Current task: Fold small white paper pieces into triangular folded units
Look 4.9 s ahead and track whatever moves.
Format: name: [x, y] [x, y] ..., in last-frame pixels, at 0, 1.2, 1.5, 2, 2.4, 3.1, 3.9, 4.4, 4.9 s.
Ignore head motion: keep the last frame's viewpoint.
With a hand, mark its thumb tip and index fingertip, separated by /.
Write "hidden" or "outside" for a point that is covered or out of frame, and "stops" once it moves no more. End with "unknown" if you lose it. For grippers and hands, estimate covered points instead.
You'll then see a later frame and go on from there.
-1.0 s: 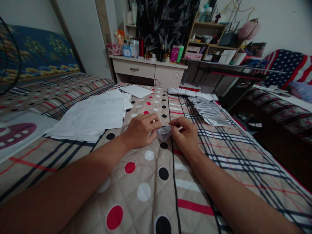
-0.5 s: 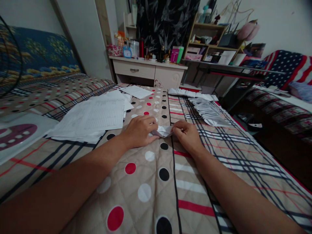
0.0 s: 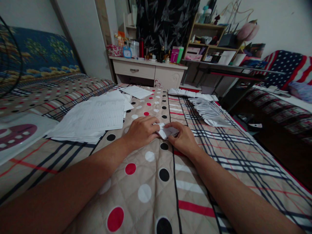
small folded white paper: [166, 131] [163, 131] [161, 131] [166, 129] [163, 126] [167, 128] [165, 133] [161, 132] [158, 128]
left hand: [158, 134]/[157, 131] [162, 136]/[164, 125] [161, 134]/[161, 131] [163, 136]/[163, 134] [161, 132]/[161, 134] [164, 134]/[161, 128] [164, 132]/[158, 134] [157, 129]/[156, 128] [148, 112]/[148, 115]
right hand: [171, 136]/[165, 128] [164, 134]/[165, 125] [164, 128]/[165, 130] [162, 134]/[167, 133] [164, 131]/[166, 127] [165, 130]/[167, 134] [170, 125]/[177, 137] [166, 129]/[170, 136] [171, 126]/[175, 135]

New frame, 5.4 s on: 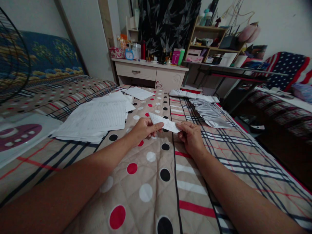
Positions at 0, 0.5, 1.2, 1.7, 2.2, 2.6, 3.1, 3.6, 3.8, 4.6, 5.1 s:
small folded white paper: [164, 123] [162, 122] [162, 120] [163, 125] [163, 128] [162, 131] [163, 132] [163, 135] [164, 138] [170, 120] [166, 125]
left hand: [165, 124]/[161, 132] [161, 122]/[160, 129] [150, 118]/[154, 113] [162, 127]/[162, 124] [165, 129]/[165, 128] [165, 133]/[165, 132] [160, 126]/[158, 130] [164, 128]/[160, 131] [163, 129]/[161, 132] [149, 113]/[142, 126] [166, 127]/[165, 119]
right hand: [176, 124]/[180, 132] [180, 120]/[172, 124] [172, 125]/[173, 119] [168, 129]/[168, 126] [167, 129]/[167, 133] [165, 131]/[167, 136] [169, 130]/[168, 134] [165, 131]/[170, 140] [164, 132]/[167, 140] [178, 123]/[180, 130] [173, 124]/[173, 132]

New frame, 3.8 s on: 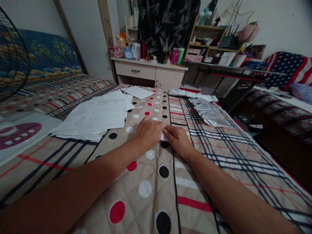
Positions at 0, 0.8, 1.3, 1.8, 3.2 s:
small folded white paper: [163, 136] [170, 118] [165, 123] [161, 123] [164, 124]
left hand: [162, 127]/[160, 131] [149, 111]/[141, 124] [165, 125]/[164, 118] [155, 123]/[161, 119] [160, 126]/[160, 120]
right hand: [163, 130]/[166, 138] [177, 121]/[179, 128] [172, 122]/[172, 130] [170, 122]/[168, 127] [173, 127]/[173, 128]

